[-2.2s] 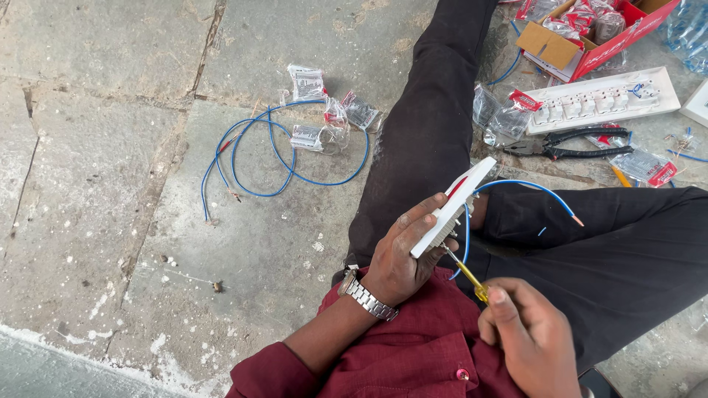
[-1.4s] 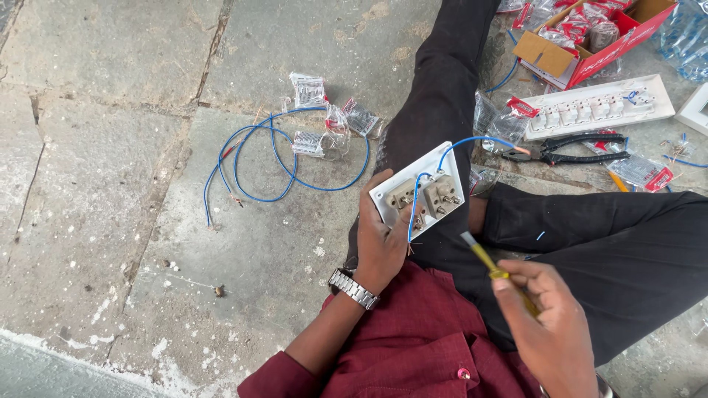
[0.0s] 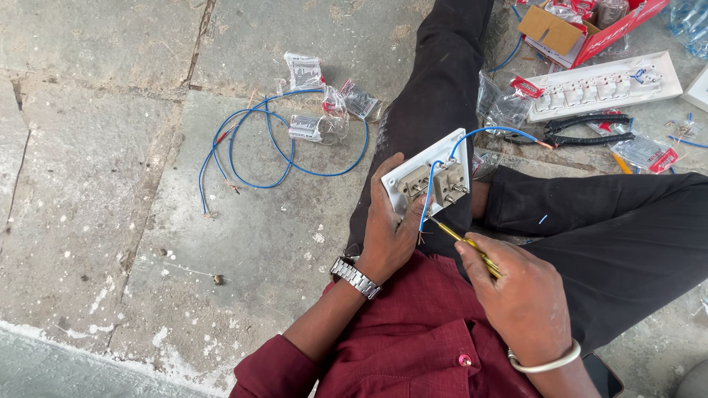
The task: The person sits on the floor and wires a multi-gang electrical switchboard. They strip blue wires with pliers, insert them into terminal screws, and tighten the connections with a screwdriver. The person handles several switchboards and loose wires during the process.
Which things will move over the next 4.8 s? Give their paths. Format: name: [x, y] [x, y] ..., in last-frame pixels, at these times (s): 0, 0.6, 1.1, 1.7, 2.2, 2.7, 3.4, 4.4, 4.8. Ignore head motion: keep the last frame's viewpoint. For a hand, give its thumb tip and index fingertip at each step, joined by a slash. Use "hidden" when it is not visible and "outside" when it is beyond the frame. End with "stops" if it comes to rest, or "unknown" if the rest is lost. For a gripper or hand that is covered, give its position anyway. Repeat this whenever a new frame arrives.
right hand: [461, 249]/[469, 236] [459, 260]/[476, 233] [463, 258]/[476, 235] [463, 258]/[477, 239] [460, 249]/[472, 231] [459, 245]/[473, 231] [459, 246]/[474, 233] [457, 245]/[468, 226] [459, 247]/[476, 222]

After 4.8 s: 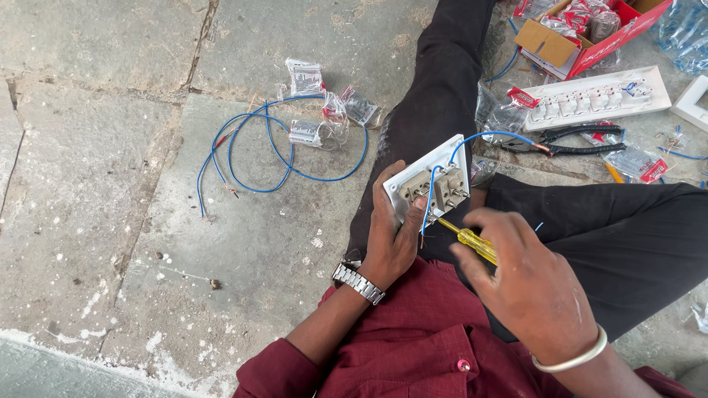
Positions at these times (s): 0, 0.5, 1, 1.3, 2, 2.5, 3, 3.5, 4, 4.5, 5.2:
small white switchboard with blue wires: [428, 182] [427, 183] [429, 184] [430, 183] [457, 202] [454, 203] [433, 206] stops
yellow screwdriver: [468, 238] [466, 237] [471, 238] [475, 237] [523, 246] [528, 246] [518, 250] [515, 245] [515, 246] [511, 245] [501, 240]
left hand: [422, 199]/[398, 164] [421, 198]/[399, 164] [422, 198]/[400, 165] [423, 199]/[401, 165] [461, 202]/[471, 169] [451, 197]/[453, 168] [402, 187]/[407, 166] stops
right hand: [460, 251]/[476, 226] [459, 249]/[471, 223] [461, 249]/[476, 220] [460, 244]/[476, 221] [534, 250]/[517, 236] [536, 253]/[522, 235] [511, 258]/[513, 240] [507, 254]/[506, 235] [506, 256]/[504, 236] [504, 254]/[504, 236] [490, 251]/[496, 223]

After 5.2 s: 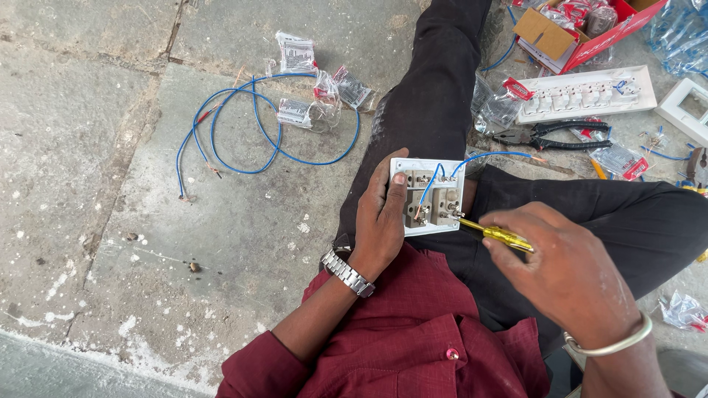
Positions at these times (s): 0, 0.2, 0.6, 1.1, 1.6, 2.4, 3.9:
small white switchboard with blue wires: [427, 197] [426, 196] [424, 196] [436, 190] [436, 189] [435, 189] [541, 141]
yellow screwdriver: [497, 233] [495, 232] [482, 215] [493, 208] [491, 204] [491, 209] [605, 137]
left hand: [399, 174]/[403, 153] [398, 174]/[403, 154] [395, 171]/[402, 153] [424, 166]/[421, 148] [425, 168]/[423, 148] [423, 166]/[421, 147] [486, 131]/[459, 103]
right hand: [486, 243]/[492, 215] [490, 245]/[501, 220] [458, 218]/[469, 218] [471, 213]/[469, 212] [472, 212]/[468, 210] [469, 211]/[466, 209] [584, 138]/[594, 130]

